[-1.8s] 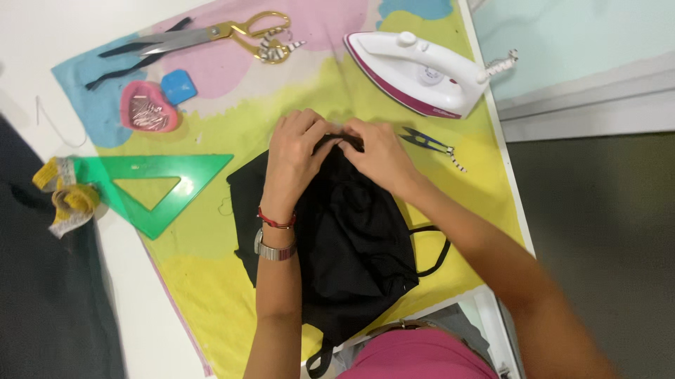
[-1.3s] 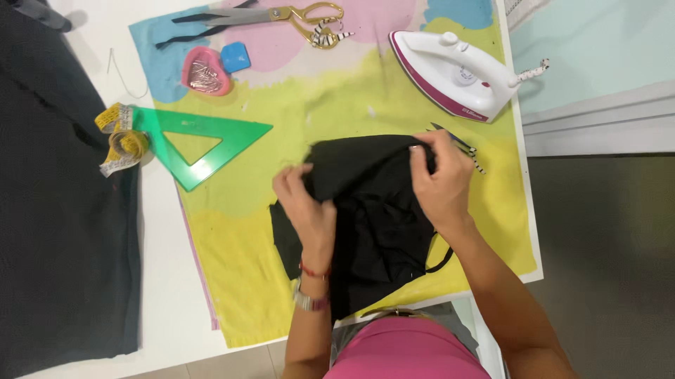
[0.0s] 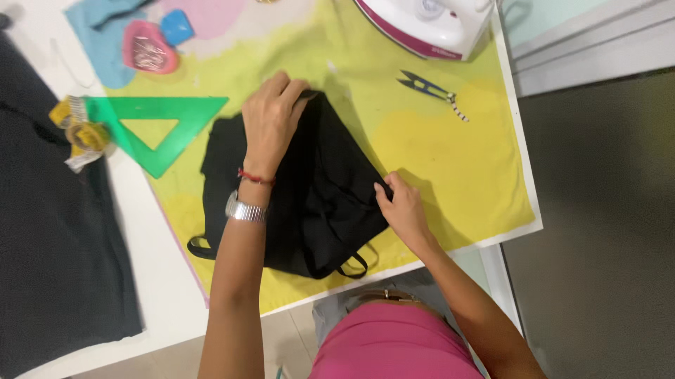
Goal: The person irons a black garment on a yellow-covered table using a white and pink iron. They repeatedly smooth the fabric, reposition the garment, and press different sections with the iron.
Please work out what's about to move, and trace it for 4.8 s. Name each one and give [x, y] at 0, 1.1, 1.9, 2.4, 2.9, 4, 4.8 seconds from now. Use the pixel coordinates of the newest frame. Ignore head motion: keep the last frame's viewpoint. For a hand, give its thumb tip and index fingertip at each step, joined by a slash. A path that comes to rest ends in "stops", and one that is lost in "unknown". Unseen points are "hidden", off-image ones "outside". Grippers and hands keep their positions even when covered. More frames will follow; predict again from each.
black garment with straps: [297, 192] [293, 167] [293, 163] [294, 163] [296, 157] [291, 166] [290, 181]
white and pink iron: [430, 23] [430, 23] [430, 23] [430, 23] hidden [454, 50] [402, 151]
dark blue thread snips with striped ribbon: [424, 85] [424, 85] [391, 65] hidden hidden [343, 52] hidden
left hand: [306, 90]/[301, 92] [368, 176]/[363, 168] [366, 177]/[366, 161] [369, 181]/[376, 165] [363, 179]/[376, 168] [373, 197]/[381, 181] [391, 203]/[390, 195]
right hand: [376, 186]/[389, 194] [383, 186]/[394, 188] [396, 76]/[394, 62] [387, 167]/[377, 163] [390, 188]/[387, 187] [491, 18]/[524, 25] [417, 168]/[429, 149]

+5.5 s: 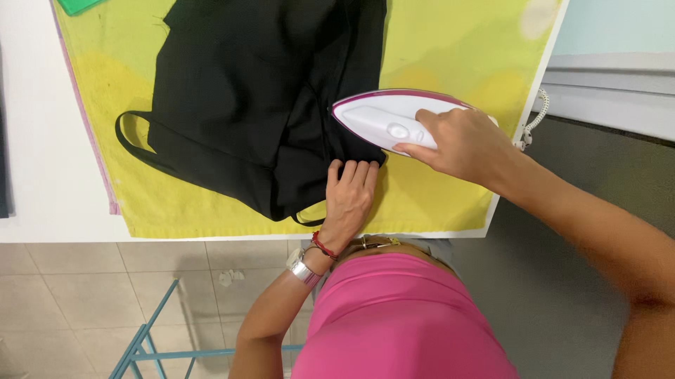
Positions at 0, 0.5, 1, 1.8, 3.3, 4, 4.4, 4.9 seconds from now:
white and pink iron: [399, 122] [398, 125] [397, 125] [395, 121] [401, 108] [398, 103] [402, 100] [406, 95]
right hand: [406, 149]/[426, 132] [405, 152]/[424, 134] [405, 152]/[426, 135] [406, 148]/[427, 130] [410, 133]/[435, 117] [406, 126]/[432, 110] [408, 122]/[435, 106] [416, 117]/[442, 101]

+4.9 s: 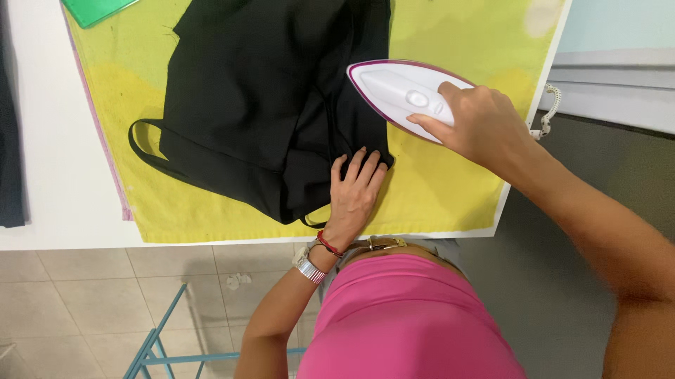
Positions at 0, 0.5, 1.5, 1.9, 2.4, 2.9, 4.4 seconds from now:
white and pink iron: [412, 97] [418, 97] [406, 119] [417, 125] [450, 105] [417, 105] [416, 104]
left hand: [380, 168]/[382, 166] [363, 117]/[356, 97] [358, 167]/[363, 165] [358, 171]/[376, 162] [366, 167]/[379, 158] [365, 167]/[377, 153] [343, 106]/[345, 67]
right hand: [422, 118]/[447, 101] [425, 119]/[451, 104] [415, 143]/[438, 129] [425, 150]/[446, 134] [447, 125]/[479, 122] [416, 117]/[446, 119] [414, 118]/[444, 122]

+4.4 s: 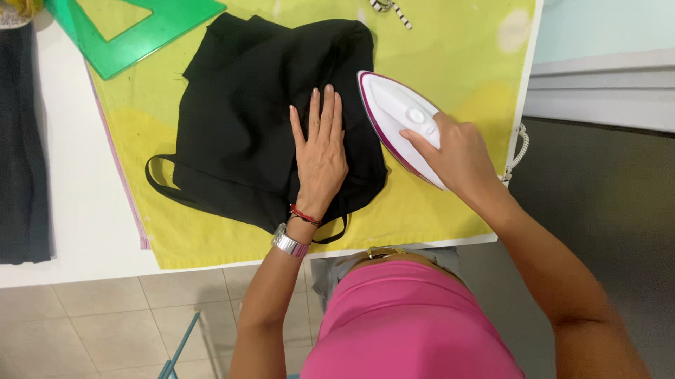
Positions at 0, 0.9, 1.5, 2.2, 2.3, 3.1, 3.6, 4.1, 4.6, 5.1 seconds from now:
black garment with straps: [276, 126] [278, 127] [279, 126] [279, 124] [278, 124] [288, 134] [288, 125] [279, 163] [268, 196] [279, 239]
white and pink iron: [406, 121] [395, 122] [405, 127] [399, 117] [393, 113] [472, 23] [485, 35] stops
left hand: [339, 128]/[338, 94] [325, 137]/[333, 97] [321, 137]/[331, 96] [343, 126]/[338, 93] [342, 126]/[337, 93] [329, 50]/[317, 7] [349, 101]/[323, 66] [172, 98]/[206, 92] [258, 149]/[209, 148] [90, 239]/[96, 225]
right hand: [404, 134]/[434, 135] [398, 132]/[424, 131] [403, 138]/[431, 137] [399, 126]/[428, 128] [393, 126]/[421, 126] [469, 5]/[505, 33] [354, 92]/[374, 75] [369, 113]/[363, 109] [349, 170]/[346, 180] [404, 169]/[389, 164]

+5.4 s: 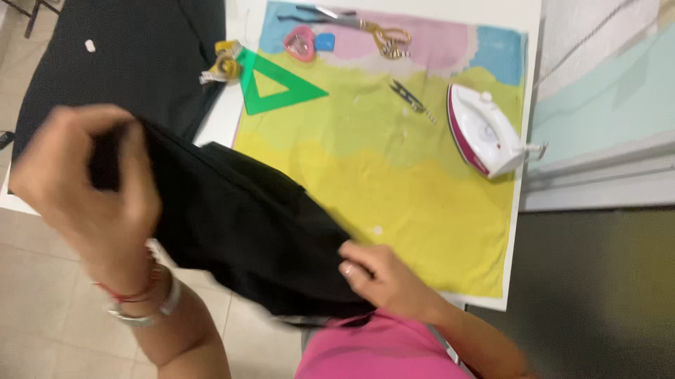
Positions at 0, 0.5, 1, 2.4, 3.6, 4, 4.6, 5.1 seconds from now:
black garment with straps: [253, 226] [334, 200] [347, 191] [349, 185] [343, 190] stops
white and pink iron: [485, 131] [485, 131] [485, 131] [476, 141] [440, 227] [423, 217] [419, 206] [417, 196]
left hand: [131, 119]/[133, 127] [349, 116]/[348, 117] [377, 149]/[383, 139] [386, 146]/[386, 136] [389, 149]/[377, 140] [389, 147]/[381, 139] stops
right hand: [343, 265]/[355, 276] [400, 211]/[400, 219] [410, 208]/[415, 213] [498, 144]/[497, 140] [434, 243]/[459, 249] [419, 229]/[443, 239] [416, 217]/[439, 228] [413, 206]/[436, 215]

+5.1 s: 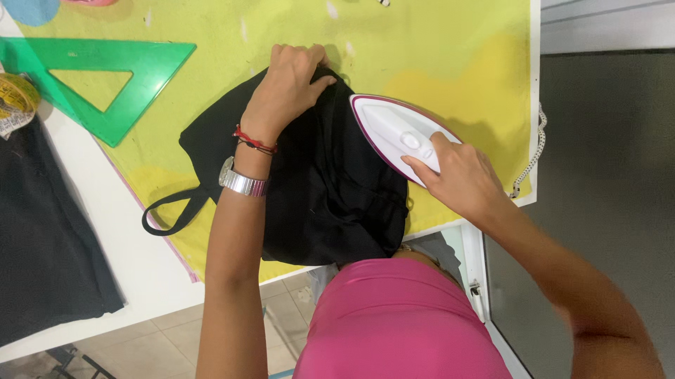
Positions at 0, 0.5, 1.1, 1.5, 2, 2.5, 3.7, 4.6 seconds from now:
white and pink iron: [404, 138] [394, 127] [394, 124] [396, 125] [398, 127] [399, 127] [396, 125] [411, 142]
right hand: [406, 161]/[437, 154] [397, 150]/[432, 147] [396, 148]/[433, 146] [396, 146]/[432, 144] [400, 147]/[436, 143] [401, 148]/[435, 143] [398, 146]/[432, 139] [418, 163]/[446, 150]

